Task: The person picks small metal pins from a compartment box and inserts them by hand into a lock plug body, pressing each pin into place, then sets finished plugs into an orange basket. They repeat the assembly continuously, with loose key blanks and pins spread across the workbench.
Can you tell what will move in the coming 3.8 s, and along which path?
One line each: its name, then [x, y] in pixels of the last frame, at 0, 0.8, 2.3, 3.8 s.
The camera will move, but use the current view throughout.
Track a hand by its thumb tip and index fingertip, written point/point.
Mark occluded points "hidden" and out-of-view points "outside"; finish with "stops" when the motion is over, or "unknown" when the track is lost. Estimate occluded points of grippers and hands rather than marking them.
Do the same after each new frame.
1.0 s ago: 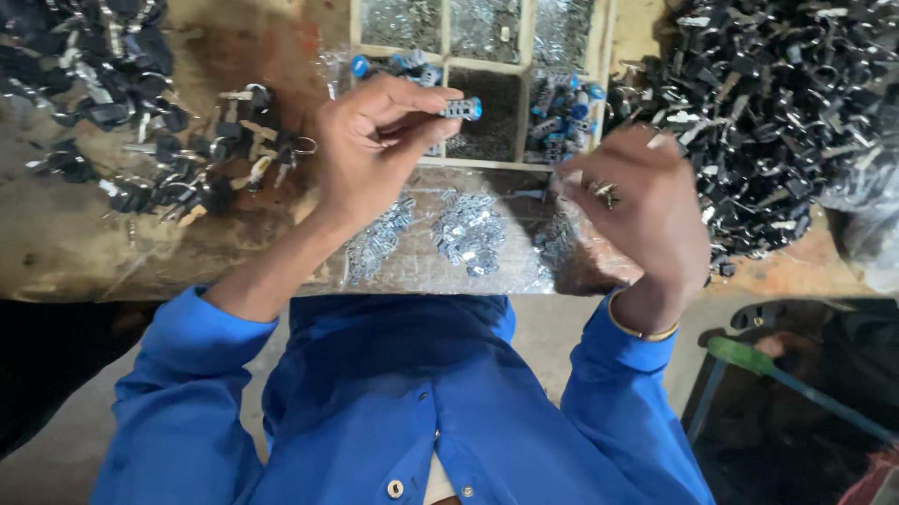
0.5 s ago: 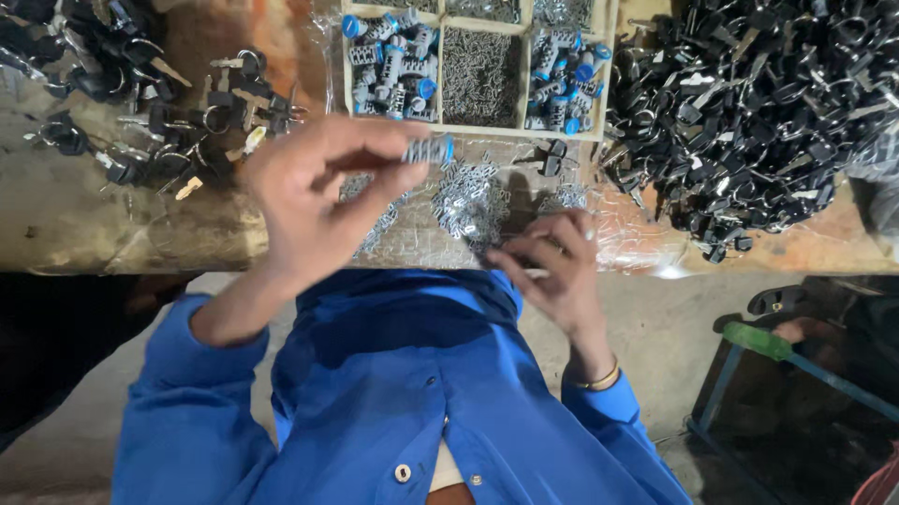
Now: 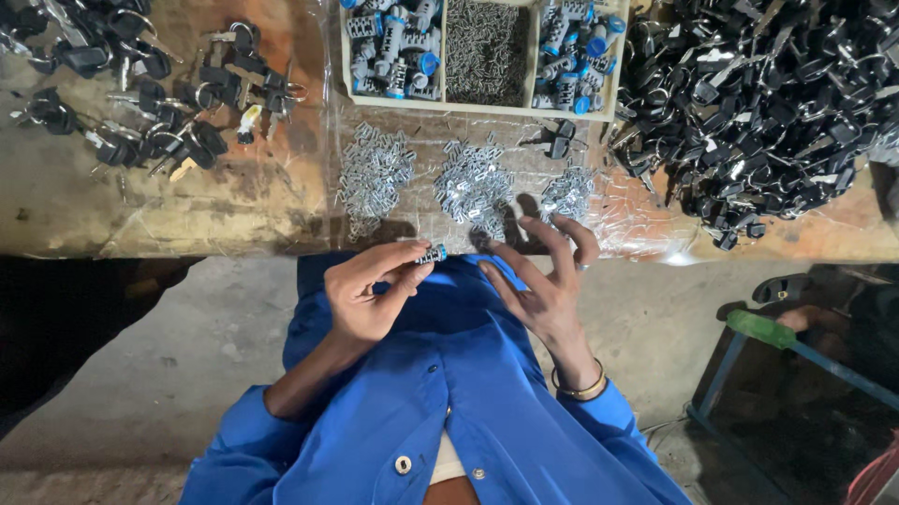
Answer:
right hand: [483, 266]/[494, 245] [467, 264]/[464, 248] [457, 263]/[454, 246] [495, 279]/[494, 269]

